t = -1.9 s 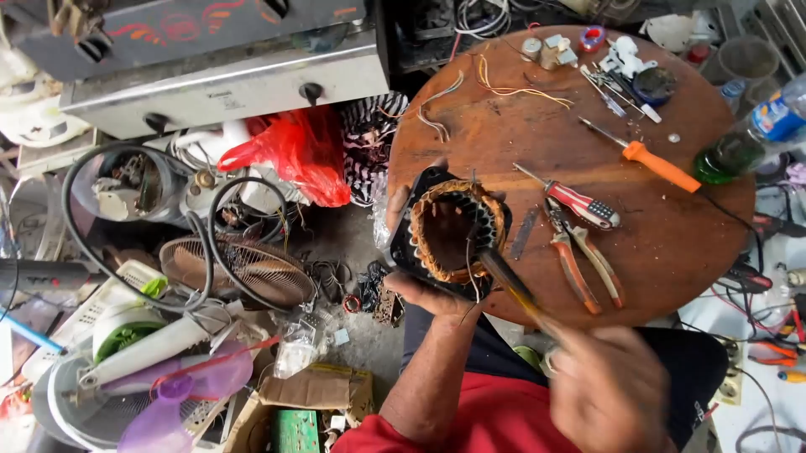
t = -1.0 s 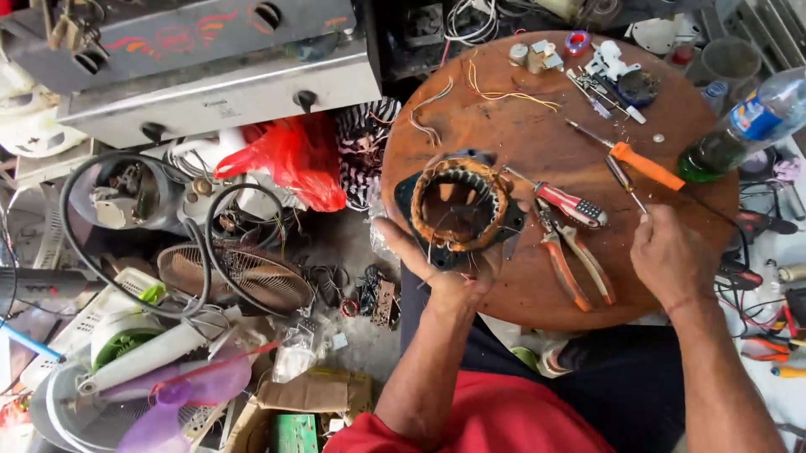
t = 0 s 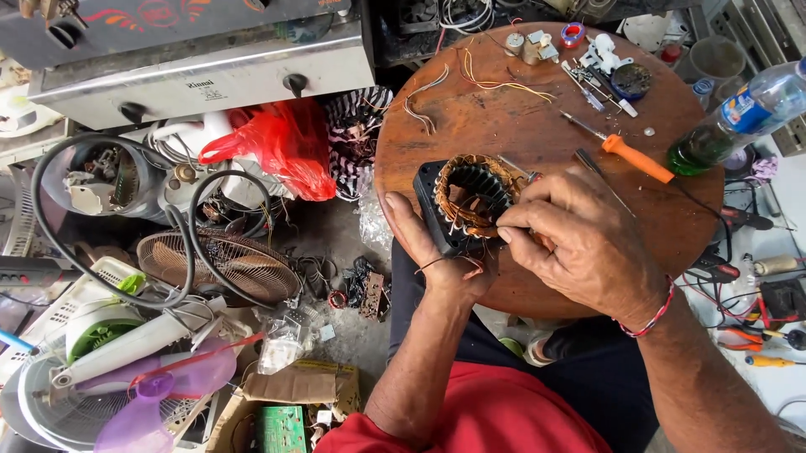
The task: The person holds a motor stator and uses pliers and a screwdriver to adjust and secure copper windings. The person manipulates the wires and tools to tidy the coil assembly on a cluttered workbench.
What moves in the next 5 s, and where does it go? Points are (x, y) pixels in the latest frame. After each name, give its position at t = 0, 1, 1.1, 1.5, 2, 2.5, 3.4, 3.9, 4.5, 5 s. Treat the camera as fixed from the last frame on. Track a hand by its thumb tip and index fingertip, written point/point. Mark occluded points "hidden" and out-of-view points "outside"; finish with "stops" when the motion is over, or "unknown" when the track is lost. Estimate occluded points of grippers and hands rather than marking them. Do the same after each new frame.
motor stator with copper windings: (469, 201) (472, 207) (472, 206) (475, 206) (481, 213) (481, 214) (483, 218) (473, 231) (483, 231) (492, 226)
left hand: (387, 199)/(385, 157) (402, 199)/(399, 162) (404, 199)/(417, 161) (405, 199)/(442, 160) (413, 209)/(464, 167) (438, 201)/(460, 154) (400, 203)/(485, 157) (392, 207)/(480, 153) (405, 214)/(495, 156) (409, 198)/(503, 153)
right hand: (509, 224)/(506, 221) (519, 221)/(507, 215) (522, 224)/(505, 218) (533, 227)/(503, 229) (524, 247)/(510, 250) (528, 247)/(524, 246) (524, 268)/(523, 257) (495, 279)/(485, 266) (495, 270)/(490, 271) (512, 261)/(502, 254)

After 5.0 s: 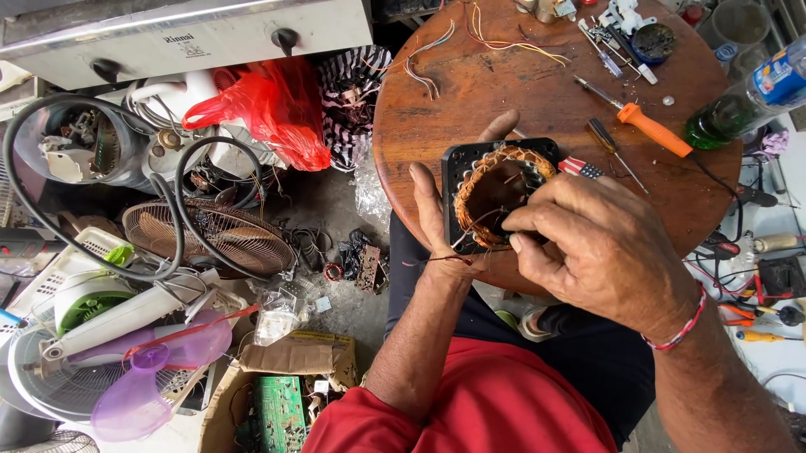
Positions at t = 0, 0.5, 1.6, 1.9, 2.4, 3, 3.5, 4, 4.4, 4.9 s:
motor stator with copper windings: (500, 196) (506, 188) (509, 188) (515, 190) (511, 189) (504, 182) (510, 181) (507, 187) stops
left hand: (410, 165)/(515, 116) (424, 155)/(517, 119) (437, 148)/(531, 136) (442, 150)/(534, 146) (436, 153)/(533, 137) (432, 149)/(522, 136) (433, 150)/(519, 139) (425, 154)/(523, 130) stops
right hand: (520, 234)/(510, 226) (521, 220)/(521, 223) (534, 215)/(524, 204) (530, 213)/(527, 214) (528, 208)/(523, 204) (535, 224)/(534, 211) (531, 227)/(525, 204) (530, 233)/(528, 228) (538, 232)/(539, 229) (538, 236)/(544, 226)

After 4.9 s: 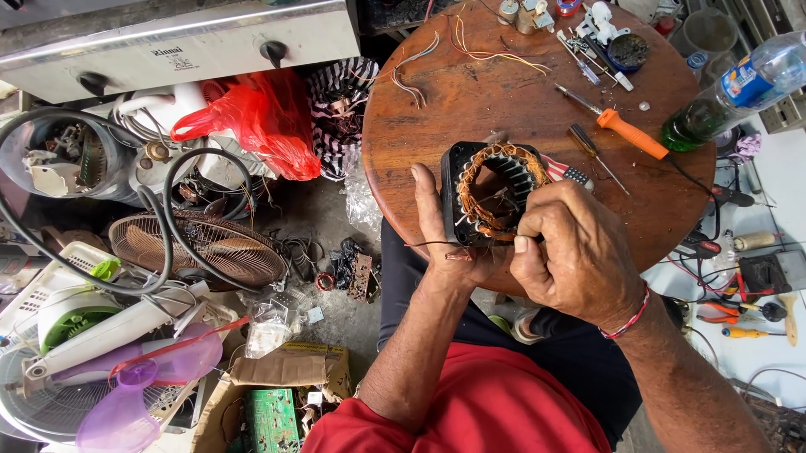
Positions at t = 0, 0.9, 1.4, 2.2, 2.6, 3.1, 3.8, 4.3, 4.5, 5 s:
motor stator with copper windings: (495, 195) (478, 186) (478, 183) (473, 185) (471, 188) (477, 185) (472, 187) stops
left hand: (412, 167)/(504, 139) (418, 166)/(492, 148) (421, 165)/(501, 150) (393, 175)/(459, 143) (389, 178)/(428, 137) (404, 170)/(487, 151) (392, 179)/(390, 143) (384, 185)/(373, 146) (381, 164)/(369, 136) (392, 161)/(399, 130)
right hand: (524, 237)/(529, 228) (517, 241)/(507, 213) (515, 239)/(503, 212) (538, 215)/(541, 209) (539, 223)/(541, 221) (552, 222)/(557, 207) (471, 263)/(493, 245) (490, 240)/(497, 237) (493, 230)/(499, 228) (504, 242)/(519, 214)

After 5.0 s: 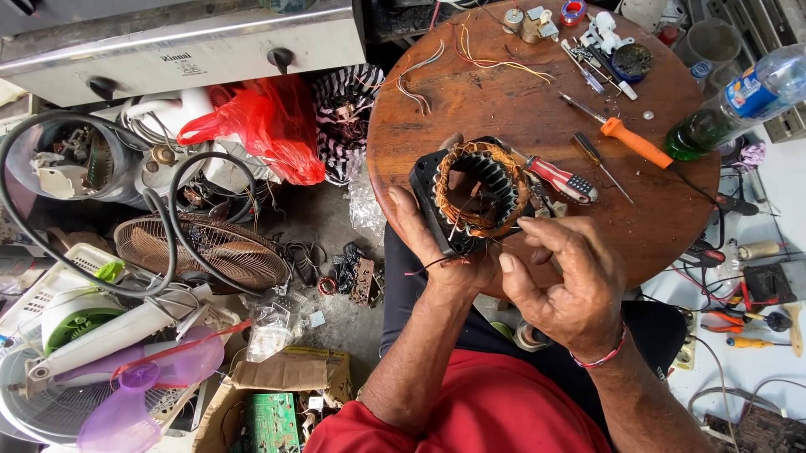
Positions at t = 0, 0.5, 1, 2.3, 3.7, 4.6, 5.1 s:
motor stator with copper windings: (472, 195) (473, 195) (474, 197) (486, 196) (478, 206) (477, 214) (474, 219)
left hand: (400, 168)/(406, 137) (401, 169)/(425, 140) (405, 175)/(445, 146) (410, 171)/(475, 156) (390, 193)/(479, 128) (399, 190)/(494, 139) (386, 191)/(485, 143)
right hand: (510, 250)/(525, 222) (516, 239)/(521, 229) (519, 237)/(518, 235) (519, 256)/(520, 239) (529, 282)/(529, 261) (549, 246)/(543, 228) (542, 259)/(530, 241)

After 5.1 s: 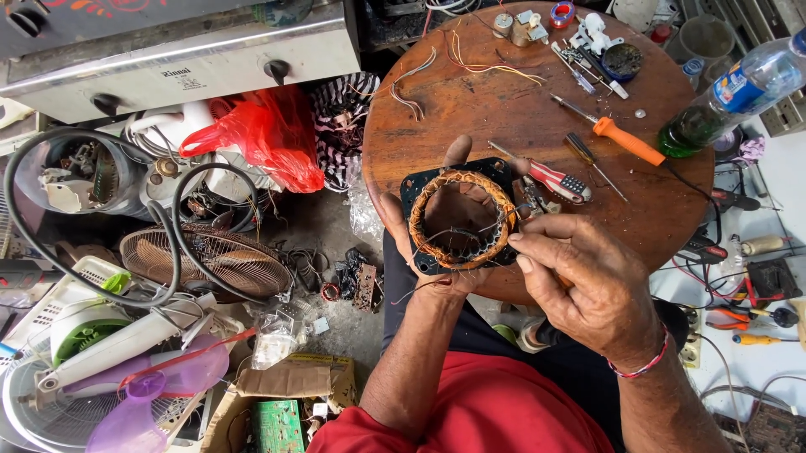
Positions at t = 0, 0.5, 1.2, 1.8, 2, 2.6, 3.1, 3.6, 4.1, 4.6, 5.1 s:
motor stator with copper windings: (460, 218) (464, 208) (473, 195) (485, 202) (482, 209) (462, 192) (461, 182) (458, 193) (440, 195) stops
orange-handled pliers: (542, 206) (542, 206) (542, 206) (542, 206) (542, 206) (542, 206) (550, 233) (553, 229) (525, 289) (489, 283) (490, 282)
left hand: (373, 193)/(467, 144) (399, 182)/(497, 149) (402, 179)/(486, 148) (410, 174)/(512, 144) (410, 176)/(530, 145) (404, 178)/(475, 142) (397, 173)/(478, 145) (384, 174)/(457, 133) (365, 206)/(423, 128) (354, 206)/(424, 140) (359, 195)/(434, 142)
right hand: (525, 255)/(513, 237) (523, 251)/(515, 230) (542, 237)/(536, 219) (486, 258)/(483, 245) (474, 262)/(469, 257) (565, 244)/(566, 223) (559, 271)/(574, 246) (553, 254)/(573, 224) (549, 362)/(544, 301) (522, 358)/(515, 301) (519, 354)/(522, 300)

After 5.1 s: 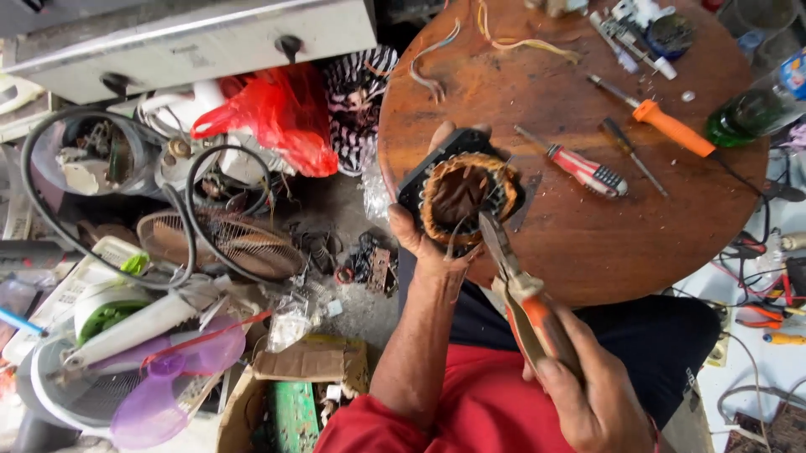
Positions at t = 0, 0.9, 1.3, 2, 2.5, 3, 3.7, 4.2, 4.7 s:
motor stator with copper windings: (462, 193) (478, 177) (488, 178) (492, 168) (496, 172) (500, 199) (505, 194) (460, 175) (465, 157)
screwdriver with black and amber handle: (632, 155) (632, 155) (632, 155) (642, 151) (696, 213) (616, 323) (585, 347) (682, 184) (639, 168)
orange-handled pliers: (525, 298) (609, 247) (591, 236) (599, 231) stops
left hand: (379, 187)/(462, 129) (408, 169)/(497, 131) (420, 163)/(510, 133) (429, 150)/(489, 136) (426, 155)/(503, 135) (430, 176)/(511, 148) (435, 181)/(499, 159) (403, 170)/(463, 132) (412, 144)/(450, 133)
right hand: (546, 365)/(551, 304) (601, 282)/(619, 241) (578, 265)/(590, 224) (644, 168)/(652, 169) (648, 224)/(662, 194) (534, 282)/(544, 272) (530, 283)/(531, 281) (655, 201)/(667, 204) (585, 214)/(588, 206)

